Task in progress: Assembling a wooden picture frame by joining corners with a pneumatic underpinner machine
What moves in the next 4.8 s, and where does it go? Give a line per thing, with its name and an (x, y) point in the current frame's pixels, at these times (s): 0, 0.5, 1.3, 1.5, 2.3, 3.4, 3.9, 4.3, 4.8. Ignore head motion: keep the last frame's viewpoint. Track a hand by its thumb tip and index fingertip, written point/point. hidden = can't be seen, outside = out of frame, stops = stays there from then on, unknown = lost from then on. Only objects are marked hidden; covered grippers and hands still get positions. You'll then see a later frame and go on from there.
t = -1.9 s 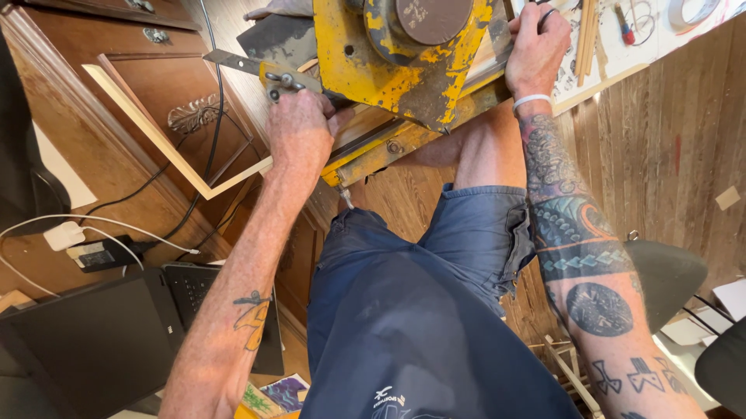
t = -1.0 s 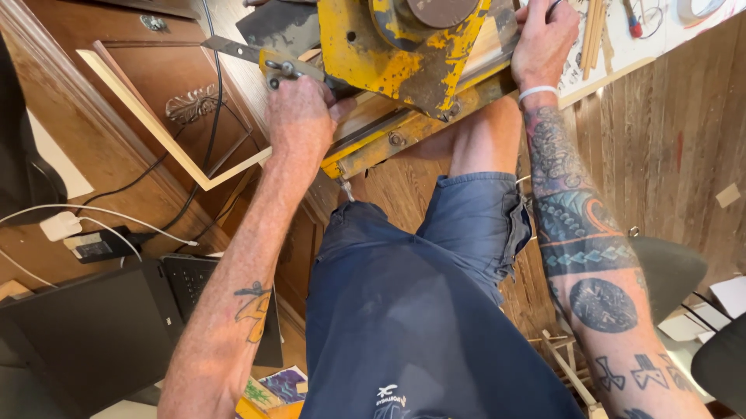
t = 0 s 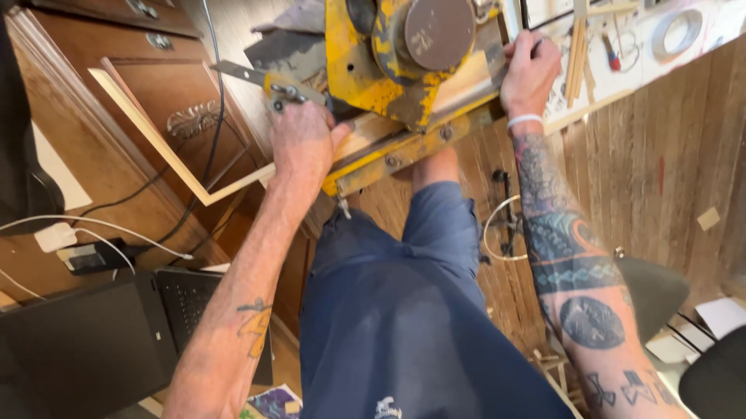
left hand: (353, 127)/(332, 136) (341, 125)/(333, 128) (318, 149)/(337, 126) (315, 149)/(337, 123) (321, 142)/(338, 128) (320, 151)/(349, 113) (370, 150)/(350, 122) (378, 166)/(353, 117) (376, 166)/(353, 116)
right hand: (523, 34)/(507, 53) (523, 34)/(507, 55) (529, 31)/(509, 51) (525, 38)/(523, 50) unknown

